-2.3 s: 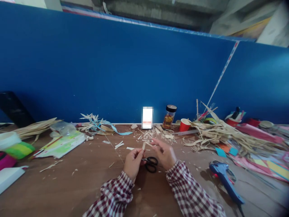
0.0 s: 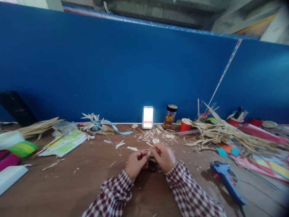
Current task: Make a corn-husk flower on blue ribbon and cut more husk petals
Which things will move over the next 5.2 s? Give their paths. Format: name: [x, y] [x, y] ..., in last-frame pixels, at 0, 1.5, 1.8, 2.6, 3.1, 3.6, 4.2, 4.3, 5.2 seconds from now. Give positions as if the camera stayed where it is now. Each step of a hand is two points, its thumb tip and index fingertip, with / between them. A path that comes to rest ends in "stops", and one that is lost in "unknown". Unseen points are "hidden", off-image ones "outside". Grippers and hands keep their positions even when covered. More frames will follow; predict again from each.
thin wooden stick: [153, 146] [145, 152] [146, 151] [145, 153] [155, 145] [145, 151] [144, 152] [145, 152] [150, 146]
right hand: [153, 148]/[152, 151] [149, 153]/[147, 150] [151, 150]/[148, 152] [149, 152]/[148, 155] [158, 145]/[155, 145] [149, 152]/[147, 155] [149, 152]/[146, 154] [149, 152]/[146, 155] [153, 148]/[151, 141]

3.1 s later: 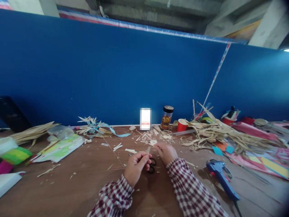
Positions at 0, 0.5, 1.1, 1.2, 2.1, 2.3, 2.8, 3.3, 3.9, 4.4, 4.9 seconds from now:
thin wooden stick: [153, 146] [143, 153] [142, 154] [143, 154] [148, 147] [145, 151] [146, 149] [146, 146] [143, 153] hidden hidden
short corn-husk strip: [149, 151] [145, 154] [144, 155] [145, 155] [145, 156] [146, 155] [148, 155] [147, 152] [145, 155] [154, 155] hidden
left hand: [149, 155]/[151, 157] [149, 156]/[149, 160] [148, 156]/[148, 160] [148, 156]/[149, 161] [146, 154]/[148, 157] [149, 156]/[150, 160] [149, 156]/[150, 159] [147, 155]/[148, 157] [147, 155]/[149, 157] [150, 157]/[154, 159] [115, 143]/[115, 146]
right hand: [156, 146]/[154, 147] [147, 154]/[145, 156] [147, 154]/[144, 156] [148, 153]/[145, 157] [151, 149]/[148, 143] [149, 152]/[146, 146] [150, 150]/[147, 145] [151, 149]/[148, 143] [148, 153]/[146, 154] [159, 145]/[157, 146] [161, 144]/[159, 143]

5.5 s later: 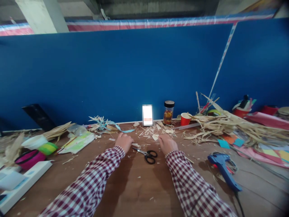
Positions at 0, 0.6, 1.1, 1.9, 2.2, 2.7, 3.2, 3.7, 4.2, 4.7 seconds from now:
thin wooden stick: hidden hidden [143, 145] [143, 145] [142, 148] [153, 137] [141, 147] [148, 140] [143, 147] [142, 145]
short corn-husk strip: hidden hidden [142, 141] [145, 144] [144, 149] [143, 143] [144, 149] [141, 142] [145, 149] [144, 147]
left hand: [132, 142]/[134, 144] [134, 140]/[136, 140] [143, 143]/[142, 143] [145, 148]/[146, 150] [146, 149]/[146, 153] [143, 146]/[145, 148] [146, 150]/[146, 154] [142, 146]/[143, 148] [146, 150]/[146, 155] [144, 148]/[146, 150]
right hand: [160, 138]/[159, 138] [160, 138]/[158, 138] [147, 146]/[145, 139] [147, 147]/[145, 140] [145, 147]/[143, 150] [156, 138]/[154, 136] [145, 147]/[143, 150] [152, 141]/[150, 133] [147, 146]/[146, 149] [147, 146]/[145, 136]

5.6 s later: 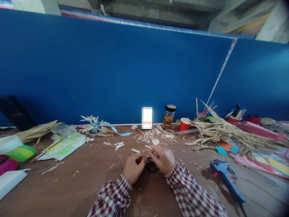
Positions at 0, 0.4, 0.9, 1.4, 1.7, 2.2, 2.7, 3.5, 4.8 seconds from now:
thin wooden stick: [149, 148] [145, 151] [144, 151] [143, 154] [146, 152] [143, 152] [142, 154] [143, 153] hidden
short corn-husk strip: [146, 156] [141, 152] [141, 151] [146, 156] [148, 156] [146, 152] [145, 156] [146, 156] hidden
left hand: [148, 157]/[150, 160] [143, 152]/[142, 153] [147, 155]/[145, 150] [149, 157]/[149, 161] [150, 159]/[150, 164] [146, 154]/[147, 159] [148, 157]/[148, 162] [147, 155]/[147, 160] [115, 137]/[116, 141]
right hand: [151, 152]/[147, 147] [149, 154]/[145, 148] [148, 153]/[146, 154] [148, 155]/[145, 156] [151, 152]/[148, 155] [148, 154]/[145, 149] [147, 155]/[146, 155] [147, 155]/[145, 154] [162, 144]/[160, 143]

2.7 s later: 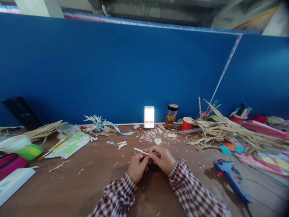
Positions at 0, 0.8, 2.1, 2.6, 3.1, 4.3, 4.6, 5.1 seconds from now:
thin wooden stick: [145, 153] [146, 152] hidden hidden hidden [146, 152] [146, 153] [154, 147]
short corn-husk strip: [138, 149] [138, 149] [138, 149] [138, 149] [139, 148] [143, 153] [144, 153] [154, 153]
left hand: [150, 156]/[151, 161] [149, 154]/[150, 159] [118, 136]/[118, 140] [130, 142]/[131, 143] [136, 147]/[137, 148] [150, 155]/[149, 158] [149, 155]/[150, 158] [152, 158]/[153, 162]
right hand: [150, 154]/[148, 154] [149, 154]/[147, 153] [164, 143]/[162, 143] [164, 144]/[162, 143] [164, 143]/[162, 143] [150, 152]/[148, 154] [150, 154]/[148, 155] [157, 147]/[155, 148]

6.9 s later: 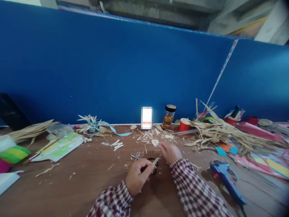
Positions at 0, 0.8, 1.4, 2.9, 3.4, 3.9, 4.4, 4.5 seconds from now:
thin wooden stick: hidden [144, 156] [147, 148] [143, 156] [144, 156] [143, 156] [151, 146] [144, 153]
short corn-husk strip: [155, 162] [142, 155] [143, 155] [145, 157] [147, 158] [145, 157] [141, 148] [144, 149]
left hand: [153, 164]/[155, 169] [144, 155]/[145, 157] [147, 155]/[146, 159] [147, 158]/[148, 160] [147, 159]/[149, 162] [147, 158]/[148, 164] [143, 154]/[145, 155] [145, 155]/[147, 158]
right hand: [159, 145]/[158, 147] [148, 160]/[144, 151] [153, 151]/[146, 148] [148, 156]/[144, 156] [149, 155]/[145, 157] [148, 156]/[143, 157] [155, 148]/[153, 140] [150, 154]/[147, 147]

